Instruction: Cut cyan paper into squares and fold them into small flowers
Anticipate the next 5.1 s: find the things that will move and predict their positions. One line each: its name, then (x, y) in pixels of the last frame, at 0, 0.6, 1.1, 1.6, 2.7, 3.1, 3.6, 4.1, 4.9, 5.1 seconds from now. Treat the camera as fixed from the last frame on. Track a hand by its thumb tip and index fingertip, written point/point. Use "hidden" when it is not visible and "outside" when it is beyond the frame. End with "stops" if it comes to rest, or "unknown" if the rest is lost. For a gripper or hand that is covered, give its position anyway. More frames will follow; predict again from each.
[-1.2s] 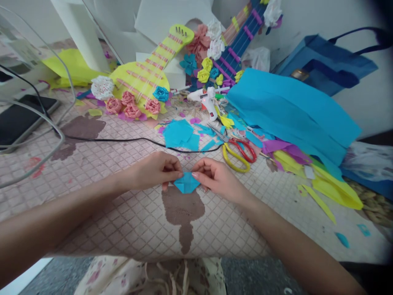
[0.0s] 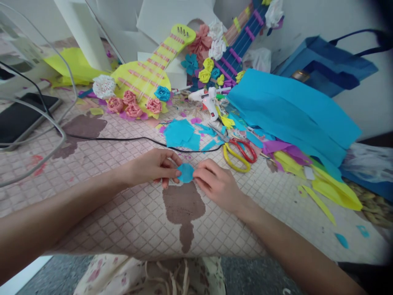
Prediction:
left hand: (184, 175)/(181, 169) (179, 184)/(178, 185) (176, 181)/(178, 184) (175, 180)/(178, 185) (177, 180)/(175, 184) (175, 180)/(175, 183) (174, 179)/(175, 182) (175, 178)/(175, 182) (175, 178)/(179, 178) (175, 178)/(178, 178)
right hand: (197, 178)/(194, 181) (193, 181)/(193, 184) (192, 184)/(192, 187) (194, 185)/(192, 188) (193, 184)/(194, 186) (193, 183)/(194, 186) (192, 183)/(194, 185) (192, 182)/(194, 185) (190, 180)/(191, 183) (189, 182)/(191, 181)

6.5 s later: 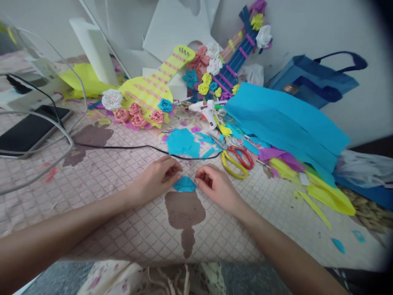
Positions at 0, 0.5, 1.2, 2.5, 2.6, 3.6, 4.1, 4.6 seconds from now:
left hand: (180, 176)/(180, 175) (179, 178)/(179, 179) (186, 180)/(184, 181) (193, 169)/(189, 169) (193, 172)/(189, 171) (181, 169)/(180, 166) (179, 183)/(178, 186) (177, 181)/(178, 185)
right hand: (198, 180)/(198, 180) (195, 186)/(195, 184) (194, 180)/(195, 179) (196, 177)/(199, 177) (196, 177)/(198, 177) (193, 181)/(191, 183) stops

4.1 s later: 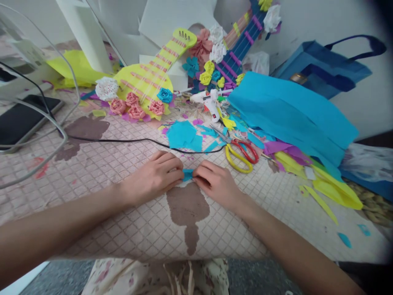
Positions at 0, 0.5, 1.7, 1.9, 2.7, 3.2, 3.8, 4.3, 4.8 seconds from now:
left hand: (181, 178)/(180, 181) (179, 176)/(180, 180) (180, 174)/(180, 178) (180, 174)/(180, 177) (179, 175)/(179, 178) (181, 173)/(177, 177) (179, 173)/(178, 176) (177, 174)/(180, 176) (183, 176)/(187, 172)
right hand: (196, 177)/(194, 180) (196, 178)/(195, 181) (196, 177)/(198, 180) (197, 177)/(198, 180) (197, 177)/(197, 180) (196, 176)/(198, 180) (197, 175)/(198, 178) (194, 177)/(196, 172) (199, 176)/(193, 172)

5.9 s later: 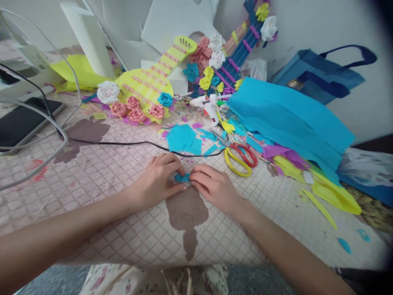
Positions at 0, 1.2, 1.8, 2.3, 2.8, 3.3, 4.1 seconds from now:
small folded cyan paper piece: (184, 178) (186, 177) (186, 177) (186, 177) (184, 176) (187, 171) (191, 169)
left hand: (184, 182)/(184, 177) (180, 173)/(182, 177) (178, 172)/(178, 176) (178, 171)/(179, 174) (180, 167)/(182, 170) (197, 175)/(193, 169) (197, 171)/(191, 172)
right hand: (194, 181)/(190, 182) (195, 177)/(195, 180) (194, 174)/(195, 177) (194, 174)/(194, 175) (195, 175)/(194, 176) (200, 173)/(199, 175) (194, 175)/(194, 171)

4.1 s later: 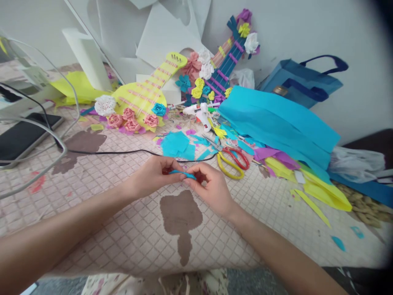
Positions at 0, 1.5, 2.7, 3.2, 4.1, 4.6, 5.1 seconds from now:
small folded cyan paper piece: (184, 175) (182, 173) (191, 175) (190, 172) (195, 171) (219, 173) (224, 170)
left hand: (189, 176)/(184, 177) (184, 163)/(186, 171) (192, 174)/(190, 179) (195, 177)/(190, 179) (191, 172)/(189, 172) (216, 174)/(210, 170) (217, 171)/(216, 170)
right hand: (186, 180)/(187, 176) (190, 174)/(195, 180) (194, 175)/(198, 181) (196, 173)/(200, 180) (207, 168)/(208, 175) (235, 161)/(238, 154) (229, 164)/(232, 154)

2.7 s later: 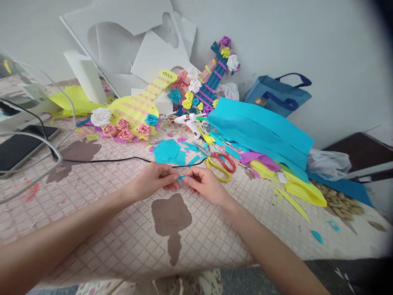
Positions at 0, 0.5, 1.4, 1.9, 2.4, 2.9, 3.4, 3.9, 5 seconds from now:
small folded cyan paper piece: (181, 179) (179, 176) (184, 175) (206, 176) (211, 173) (204, 157) (217, 167) hidden hidden
scissors with red and yellow handles: (216, 162) (216, 162) (216, 162) (215, 162) (217, 162) (233, 154) (239, 182) (230, 190) (231, 188)
left hand: (180, 178)/(180, 183) (184, 180)/(179, 183) (180, 176)/(179, 176) (203, 177)/(198, 174) (205, 175)/(204, 173) (198, 159)/(199, 159) (212, 168)/(213, 168) (210, 167)/(212, 167) (163, 153)/(166, 155)
right hand: (183, 179)/(187, 184) (184, 176)/(188, 183) (194, 171)/(196, 178) (222, 165)/(224, 158) (217, 168)/(220, 159) (236, 160)/(240, 153) (245, 187)/(247, 178) (238, 196)/(236, 186) (192, 184)/(192, 184)

